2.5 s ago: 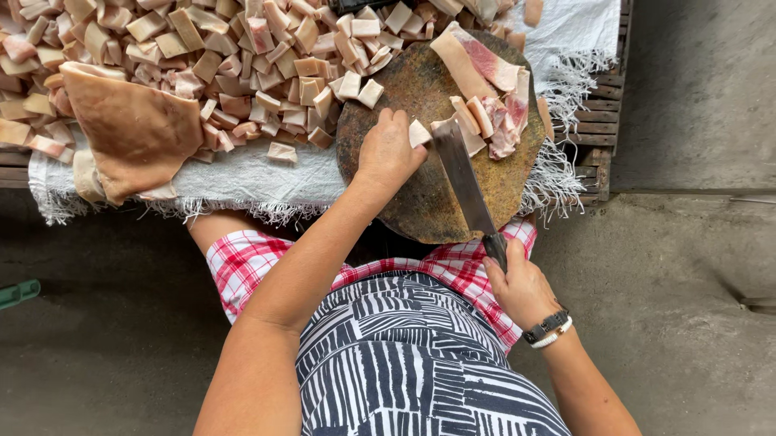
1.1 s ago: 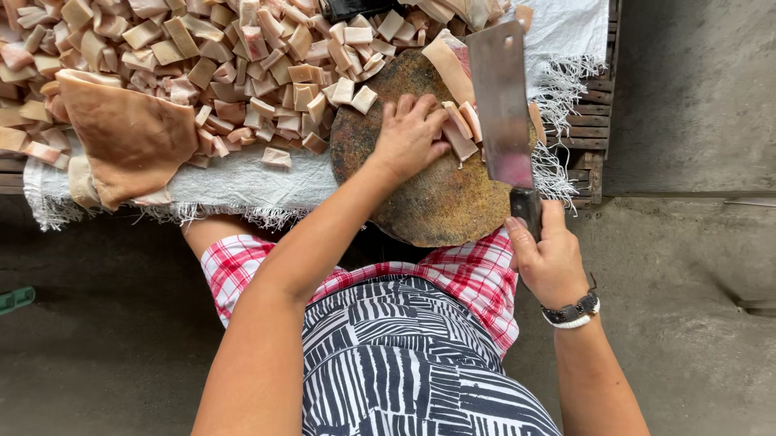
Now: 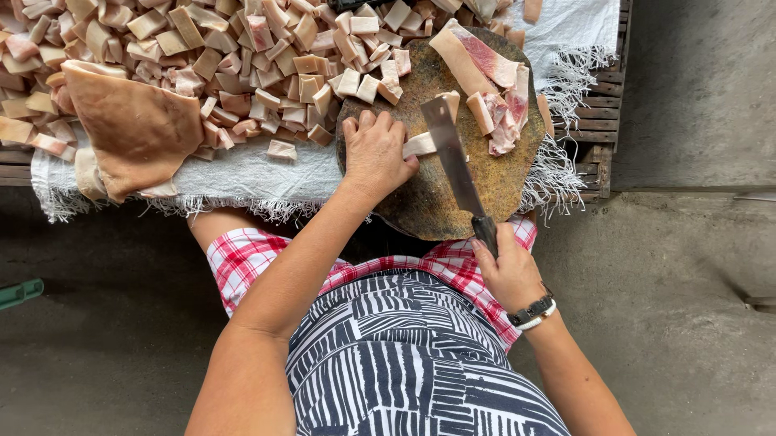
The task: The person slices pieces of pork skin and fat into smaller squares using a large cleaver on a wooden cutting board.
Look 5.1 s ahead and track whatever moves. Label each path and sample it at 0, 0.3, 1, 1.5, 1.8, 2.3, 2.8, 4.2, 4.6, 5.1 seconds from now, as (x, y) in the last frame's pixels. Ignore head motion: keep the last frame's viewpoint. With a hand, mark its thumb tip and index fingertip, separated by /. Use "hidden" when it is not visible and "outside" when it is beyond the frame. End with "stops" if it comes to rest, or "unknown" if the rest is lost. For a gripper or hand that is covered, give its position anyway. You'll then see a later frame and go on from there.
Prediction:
large cleaver with black handle: (457, 170) (487, 152) (502, 137) (456, 162) (541, 118) (456, 173) (493, 155) (505, 142) (460, 150) (488, 136)
rectangular piece of pork skin and fat: (450, 105) (450, 105) (450, 105) (450, 105) (454, 109) (397, 77) (418, 144) (422, 147) (412, 151) (426, 150)
left hand: (409, 160)/(400, 140) (412, 163)/(403, 144) (415, 166)/(403, 147) (419, 160)/(412, 149) (452, 114)/(432, 104) (403, 98)/(403, 80) (394, 153)/(404, 152) (406, 161)/(391, 133) (407, 170)/(401, 159) (432, 165)/(411, 140)
right hand: (477, 243)/(491, 236) (495, 226)/(508, 222) (504, 240)/(521, 237) (476, 240)/(491, 240) (527, 221)/(540, 221) (478, 250)/(489, 246) (498, 238)/(509, 234) (485, 231)/(503, 222) (478, 228)/(499, 223) (495, 229)/(511, 225)

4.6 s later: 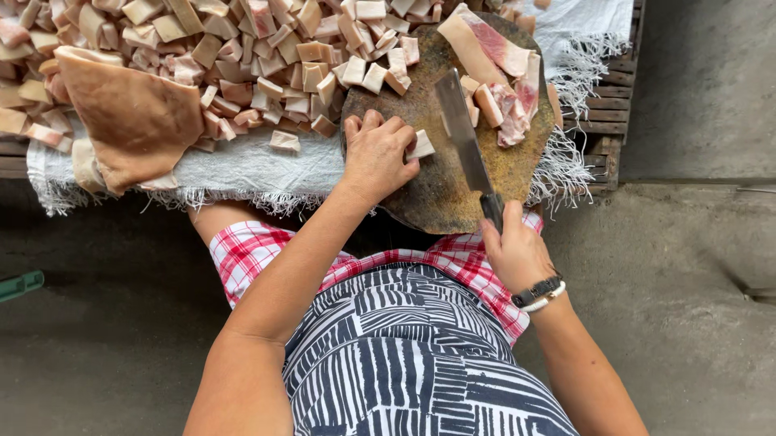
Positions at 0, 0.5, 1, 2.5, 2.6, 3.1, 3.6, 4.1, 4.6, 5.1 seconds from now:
large cleaver with black handle: (468, 145) (499, 131) (474, 163) (483, 158) (457, 166) (504, 142) (466, 170) (453, 186) (519, 145) (538, 161)
rectangular piece of pork skin and fat: (420, 145) (434, 144) (436, 143) hidden hidden hidden hidden hidden hidden hidden
small block of pork skin and fat: (487, 105) (487, 105) (487, 105) (414, 53) (405, 65) (448, 142) (438, 145) (444, 153) (439, 144) hidden
left hand: (414, 165)/(408, 153) (439, 160)/(418, 135) (405, 135)/(394, 100) (409, 70)/(398, 59) (404, 87)/(394, 75) (440, 161)/(438, 139) (425, 156)/(427, 136) (413, 142)/(406, 130) (427, 162)/(430, 132) (454, 147)/(467, 124)
right hand: (485, 225)/(506, 220) (504, 227)/(520, 223) (487, 234)/(508, 226) (496, 244)/(505, 241) (482, 243)/(492, 240) (508, 224)/(521, 222) (481, 242)/(499, 235) (471, 250)/(491, 237) (522, 244)/(533, 243) (524, 248)/(536, 250)

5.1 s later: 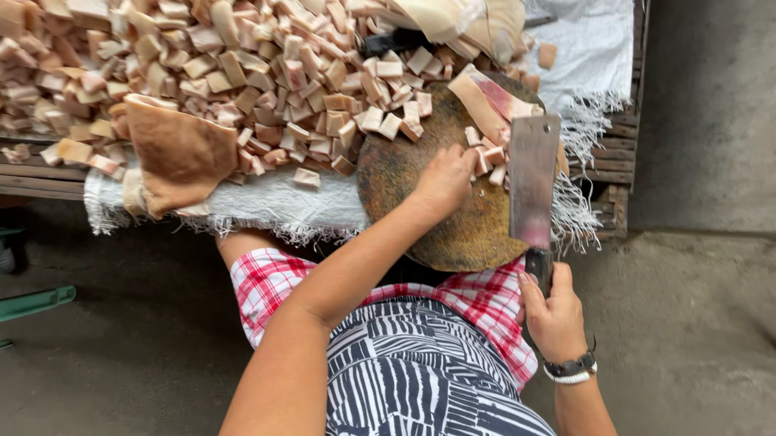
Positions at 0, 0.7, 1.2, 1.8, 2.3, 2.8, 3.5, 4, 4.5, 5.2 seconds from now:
large cleaver with black handle: (533, 196) (538, 64) (562, 72) (508, 192) (558, 152) (503, 206) (497, 190) (539, 176) (565, 147) (539, 170)
long pork strip with skin and pink meat: (478, 107) (478, 107) (513, 103) (498, 120) (457, 168) (447, 175) (437, 174) (455, 169) (447, 171) (457, 170)
left hand: (459, 184)/(470, 163) (444, 91)/(466, 88) (463, 97)/(445, 109) (484, 145)/(472, 154) (426, 174)/(421, 179) (416, 186)/(410, 193) (411, 188)/(406, 193) (430, 181)/(425, 186) (425, 182)/(419, 186) (444, 174)/(438, 175)
right hand: (523, 277)/(534, 280) (538, 144)/(564, 126) (560, 169)/(570, 169) (519, 258)/(531, 258) (549, 246)/(565, 243) (513, 265)/(531, 259) (514, 253)/(533, 246) (518, 255)/(534, 254) (538, 250)/(557, 247) (538, 257)/(555, 255)

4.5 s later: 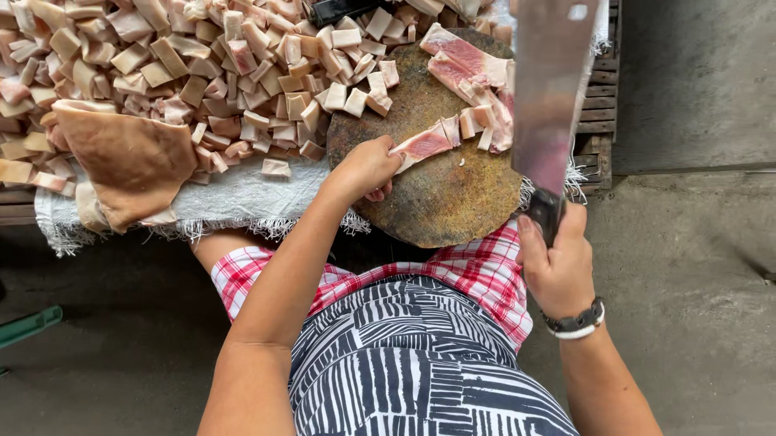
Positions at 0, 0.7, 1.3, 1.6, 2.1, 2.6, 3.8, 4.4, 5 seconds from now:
large cleaver with black handle: (549, 107) (522, 134) (492, 152) (472, 191) (582, 110) (484, 151) (497, 151) (451, 183) (453, 153)
left hand: (400, 157)/(394, 162) (419, 146)/(414, 147) (406, 159)/(403, 153) (399, 162)/(395, 157) (425, 163)/(407, 147) (394, 163)/(396, 153) (414, 161)/(404, 144) (393, 158)/(385, 140) (426, 183)/(424, 176)
right hand: (524, 225)/(545, 219) (525, 230)/(544, 225) (507, 232)/(527, 224) (494, 262)/(514, 254) (530, 235)/(551, 226) (497, 232)/(517, 229) (489, 238)/(509, 228) (471, 249)/(493, 237) (475, 233)/(489, 227)

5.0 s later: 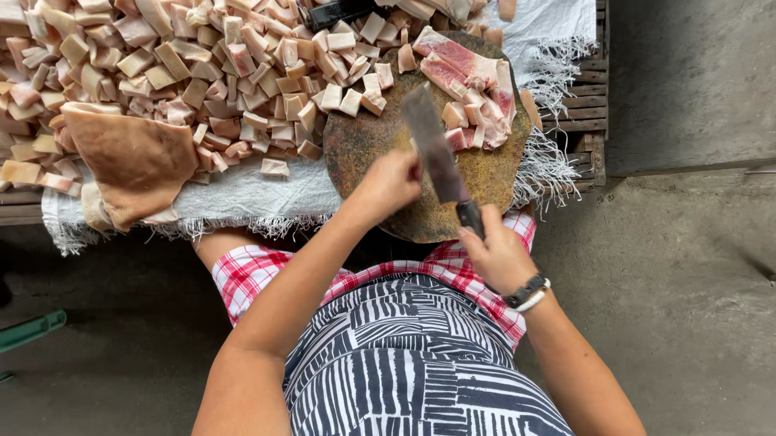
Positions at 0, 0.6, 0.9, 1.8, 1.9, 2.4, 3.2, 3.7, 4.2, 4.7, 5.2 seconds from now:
large cleaver with black handle: (438, 155) (545, 140) (509, 158) (496, 158) (514, 148) (530, 152) (460, 155) (435, 155) (438, 165) (474, 123) (452, 177)
pink meaty pork strip: (449, 79) (449, 79) (449, 79) (469, 66) (475, 79) (467, 24) (406, 173) (375, 169) (374, 169) (370, 169) (365, 169)
left hand: (415, 186)/(412, 179) (458, 129)/(462, 116) (360, 62)/(364, 60) (447, 71)/(443, 46) (450, 82)/(442, 48) (442, 33)/(445, 14) (419, 187)/(415, 149) (375, 187)/(375, 159) (374, 189)/(374, 176) stops
right hand: (462, 231)/(476, 226) (533, 236)/(547, 230) (509, 244)/(521, 239) (501, 245)/(513, 234) (512, 239)/(527, 227) (521, 241)/(532, 229) (479, 230)/(492, 216) (464, 236)/(476, 218) (462, 243)/(479, 231) (484, 225)/(498, 222) (476, 248)/(491, 243)

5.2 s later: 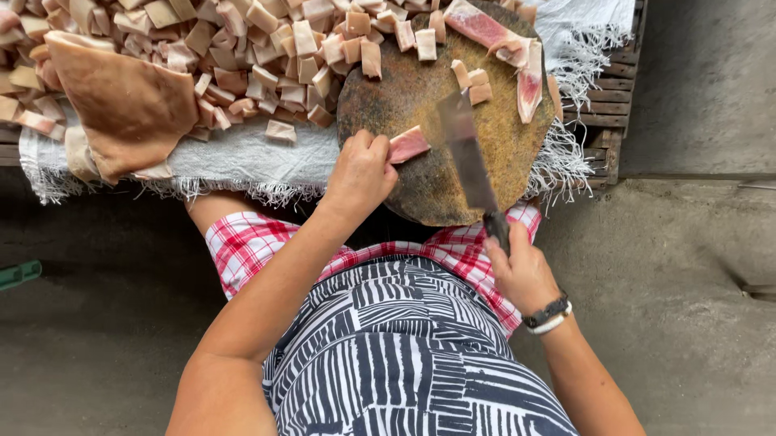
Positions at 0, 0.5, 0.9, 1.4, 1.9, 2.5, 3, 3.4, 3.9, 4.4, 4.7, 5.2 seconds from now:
large cleaver with black handle: (470, 165) (449, 177) (500, 127) (464, 173) (460, 175) (463, 188) (501, 121) (454, 173) (433, 131) (478, 168) (546, 100) (451, 161)
pink meaty pork strip: (401, 148) (409, 155) (411, 146) (412, 158) (420, 146) (395, 132) (429, 150) (421, 158) (421, 149) (428, 133) (415, 144) (422, 145)
left hand: (387, 166)/(386, 155) (397, 166)/(398, 152) (416, 157)/(419, 143) (392, 173)/(392, 156) (409, 166)/(409, 145) (385, 154)/(383, 140) (418, 183)/(417, 156) (410, 178)/(408, 161) (406, 164)/(414, 152) (412, 145)/(421, 132) (402, 154)/(401, 128) (411, 155)/(409, 137)
right hand: (489, 241)/(504, 237) (470, 243)/(491, 238) (504, 225)/(520, 221) (484, 238)/(500, 233) (489, 251)/(507, 244) (492, 260)/(510, 254) (507, 222)/(524, 220) (475, 247)/(497, 241) (463, 211)/(480, 204) (495, 249)/(508, 245) (514, 225)/(535, 221) (486, 240)/(504, 232)

